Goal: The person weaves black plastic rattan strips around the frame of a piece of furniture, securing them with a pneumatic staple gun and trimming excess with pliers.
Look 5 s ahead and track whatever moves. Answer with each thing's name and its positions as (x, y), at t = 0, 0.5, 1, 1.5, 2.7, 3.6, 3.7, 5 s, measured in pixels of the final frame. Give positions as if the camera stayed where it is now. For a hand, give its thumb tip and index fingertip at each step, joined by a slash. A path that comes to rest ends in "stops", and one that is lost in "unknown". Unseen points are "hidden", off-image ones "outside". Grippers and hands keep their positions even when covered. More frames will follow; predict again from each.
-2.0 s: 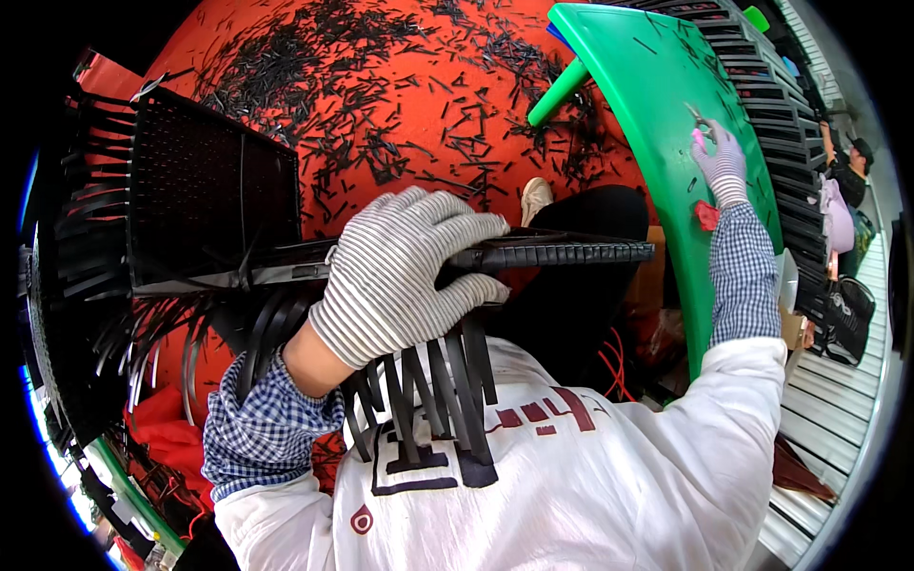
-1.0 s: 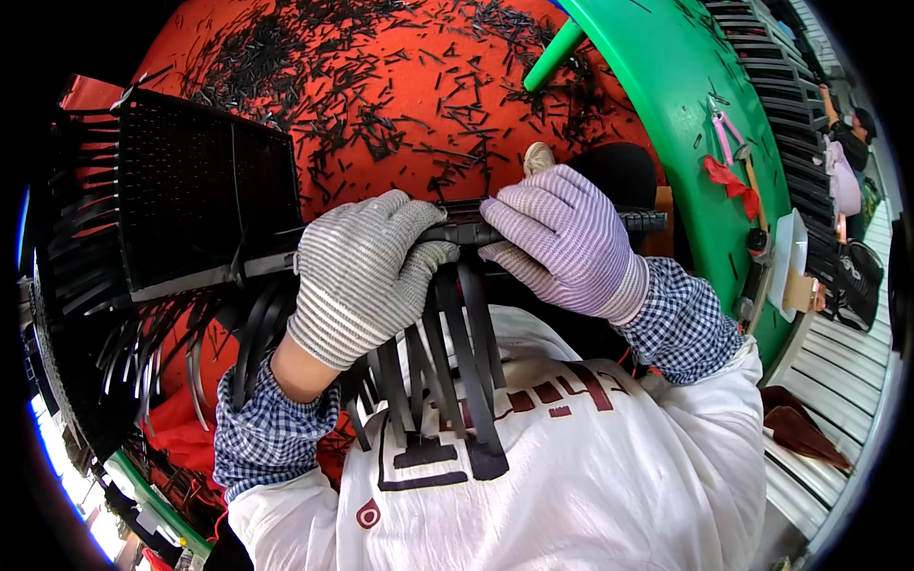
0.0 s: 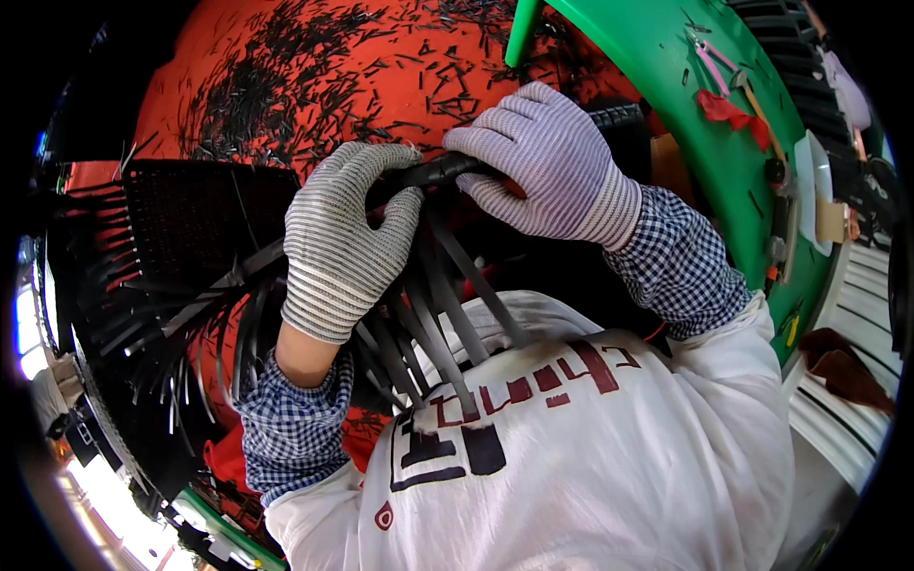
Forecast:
black woven rattan furniture frame: (269, 254) (246, 251) (239, 255) (247, 257) (279, 262) stops
left hand: (403, 188)/(403, 152) (390, 176)/(389, 145) (398, 167)/(395, 129) (398, 171)/(405, 135) (455, 211)/(424, 174) (435, 210)/(415, 173) (434, 209)/(414, 170) (425, 211)/(441, 164)
right hand: (467, 179)/(460, 135) (457, 167)/(447, 114) (460, 165)/(447, 110) (456, 209)/(434, 187) (464, 159)/(463, 149) (405, 109)/(434, 115) (405, 113)/(434, 118) (417, 126)/(421, 114)

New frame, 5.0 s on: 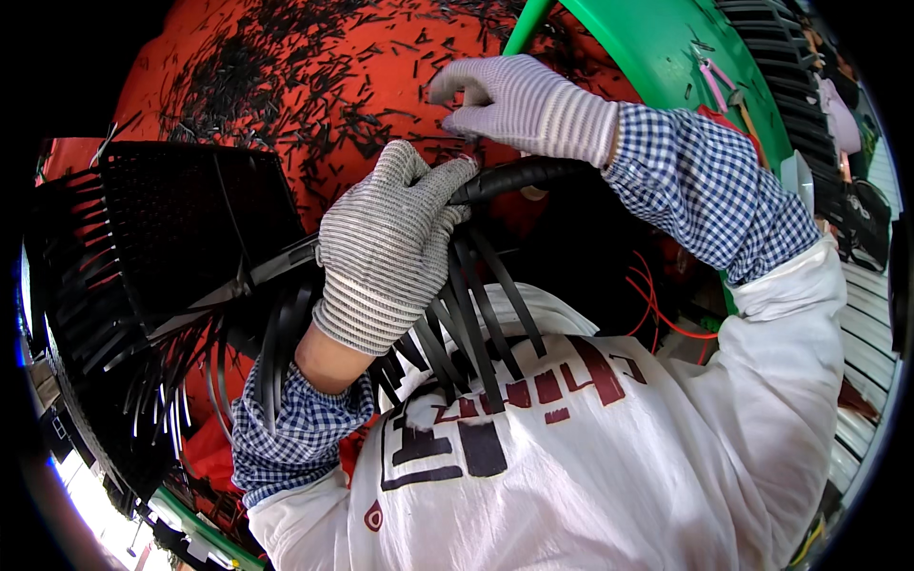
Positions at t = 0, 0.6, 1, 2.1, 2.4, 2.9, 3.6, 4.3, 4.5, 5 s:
black woven rattan furniture frame: (293, 257) (286, 258) (283, 257) (267, 256) stops
left hand: (439, 208)/(459, 163) (432, 212)/(453, 164) (427, 211)/(447, 160) (416, 209)/(419, 160) (416, 202)/(420, 161) (408, 207)/(408, 163) (407, 204)/(408, 162) (412, 201)/(411, 163) (415, 200)/(414, 156) (391, 205)/(400, 162)
right hand: (433, 123)/(435, 111) (467, 164)/(434, 166) (462, 165)/(435, 165) (452, 151)/(423, 142) (454, 186)/(415, 143) (449, 190)/(440, 169) (441, 195)/(430, 153) (446, 187)/(396, 148) (451, 187)/(385, 148) (429, 202)/(387, 166)

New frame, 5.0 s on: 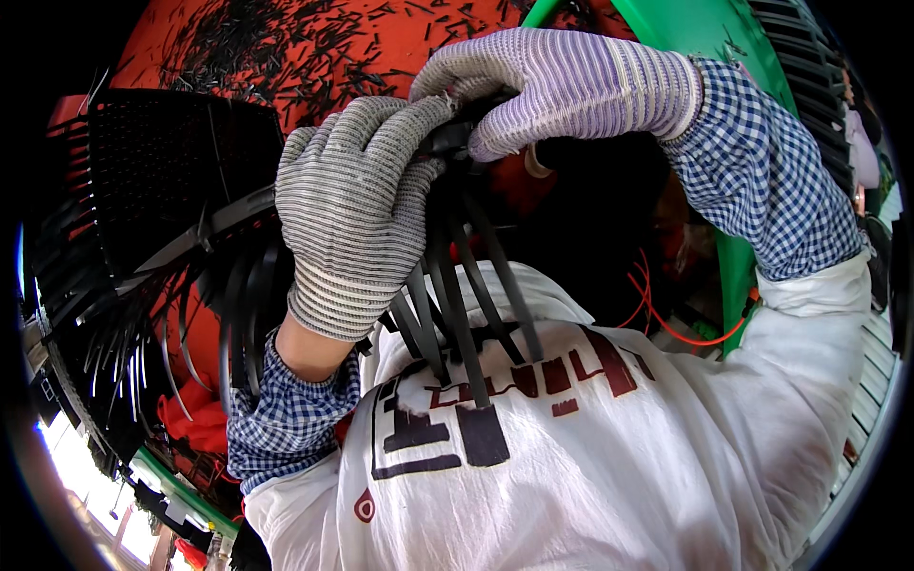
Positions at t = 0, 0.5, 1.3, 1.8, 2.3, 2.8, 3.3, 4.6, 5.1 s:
black woven rattan furniture frame: (254, 206) (257, 212) (256, 190) (261, 206) (263, 210) (277, 208) (284, 209) (303, 217) (383, 220)
left hand: (414, 156)/(432, 108) (442, 173)/(468, 146) (440, 159)/(451, 148) (410, 141)/(428, 125) (431, 176)/(437, 131) (456, 175)/(469, 130) (456, 188)/(459, 140) (481, 232)/(489, 182) (489, 310)/(492, 268)
right hand: (469, 154)/(414, 112) (484, 160)/(425, 114) (500, 107)/(484, 88) (461, 175)/(460, 132) (478, 205)/(467, 199) (488, 217)/(478, 218) (494, 235)/(480, 227) (522, 257)/(521, 228) (540, 319)/(536, 324)

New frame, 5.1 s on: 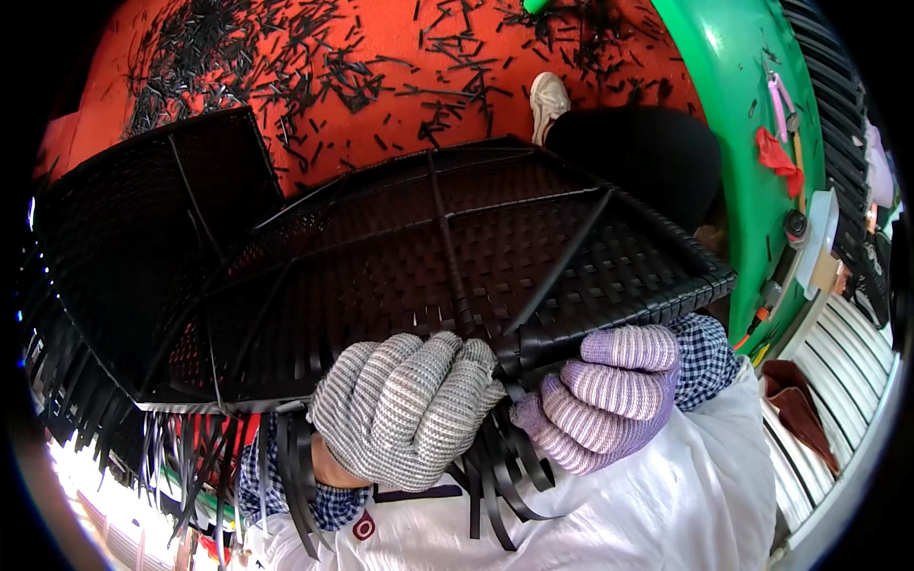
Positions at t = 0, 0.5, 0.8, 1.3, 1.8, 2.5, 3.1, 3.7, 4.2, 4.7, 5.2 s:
black woven rattan furniture frame: (343, 285) (352, 290) (351, 300) (354, 298) (349, 296) (351, 296) (297, 315) (258, 347) (244, 355) (214, 322) (202, 331)
left hand: (475, 381)/(473, 349) (472, 386)/(471, 360) (472, 384)/(473, 362) (472, 387)/(468, 367) (467, 395)/(458, 375) (462, 396)/(460, 374) (463, 348)/(456, 322) (460, 286)/(455, 263) (448, 271)/(438, 251) (427, 188)/(439, 171) (430, 178)/(426, 163)
right hand: (532, 392)/(526, 404) (545, 375)/(535, 325) (533, 370)/(500, 334) (560, 316)/(508, 305) (526, 330)/(483, 314) (530, 330)/(493, 311) (546, 353)/(530, 308) (499, 300)/(508, 290) (464, 299)/(480, 276) (521, 213)/(537, 153) (488, 202)/(519, 140)

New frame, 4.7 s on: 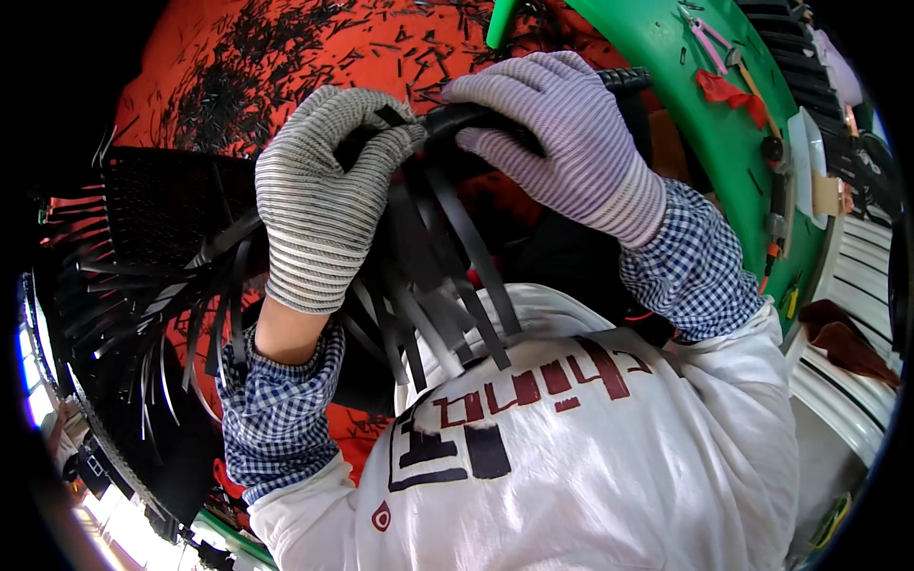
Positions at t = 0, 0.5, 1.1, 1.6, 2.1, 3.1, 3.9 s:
left hand: (396, 135)/(400, 117) (397, 127)/(391, 115) (400, 127)/(401, 106) (379, 132)/(384, 122) (374, 131)/(377, 117) (367, 140)/(371, 131) (377, 137)/(380, 127)
right hand: (467, 139)/(463, 93) (445, 144)/(453, 92) (439, 140)/(449, 89) (462, 216)/(446, 149) (426, 247)/(417, 150) (415, 248)/(395, 174) (422, 169)/(438, 111)

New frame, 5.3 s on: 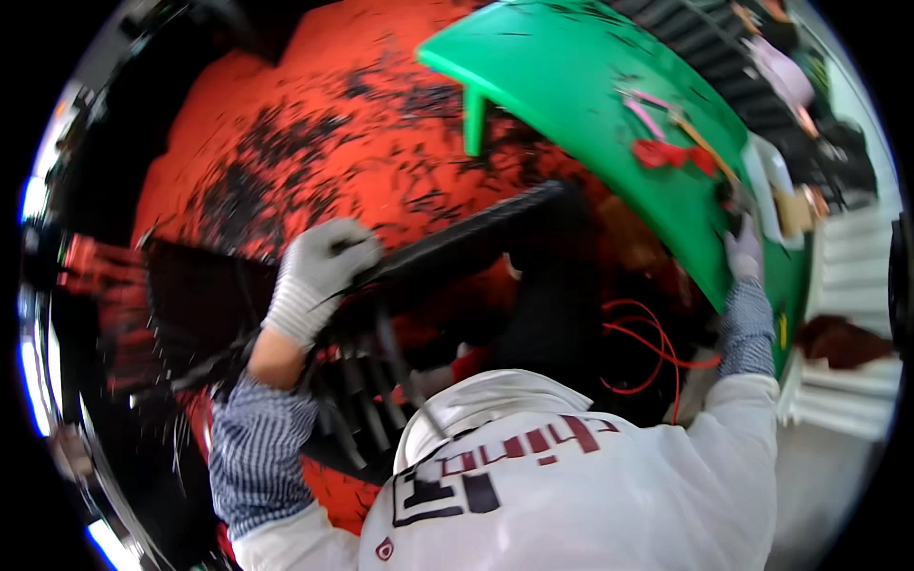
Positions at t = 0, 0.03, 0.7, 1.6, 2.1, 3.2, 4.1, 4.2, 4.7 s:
black woven rattan furniture frame: (307, 321) (291, 328) (266, 335) (261, 320) (261, 321) (356, 304) (252, 330) (251, 334) (260, 331)
pink-handled pliers: (641, 106) (641, 106) (641, 106) (641, 106) (641, 106) (641, 106) (641, 98) (632, 96) (425, 249)
gray pneumatic staple gun: (735, 204) (731, 201) (615, 256) (441, 361) (442, 360) (718, 216) hidden hidden hidden
left hand: (360, 254)/(360, 257) (370, 252)/(369, 256) (386, 244)/(384, 245) (375, 230)/(371, 225) (375, 228)/(370, 224) (362, 262)/(336, 229) (373, 311)/(334, 282) (376, 313)/(336, 278) (382, 298)/(342, 263)
right hand: (720, 216)/(736, 196) (726, 220)/(743, 198) (605, 266)/(599, 223) (501, 355)/(465, 318) (495, 360)/(466, 314) (718, 244)/(734, 228) (638, 115)/(642, 90) (632, 108)/(638, 87) (472, 249)/(434, 193)

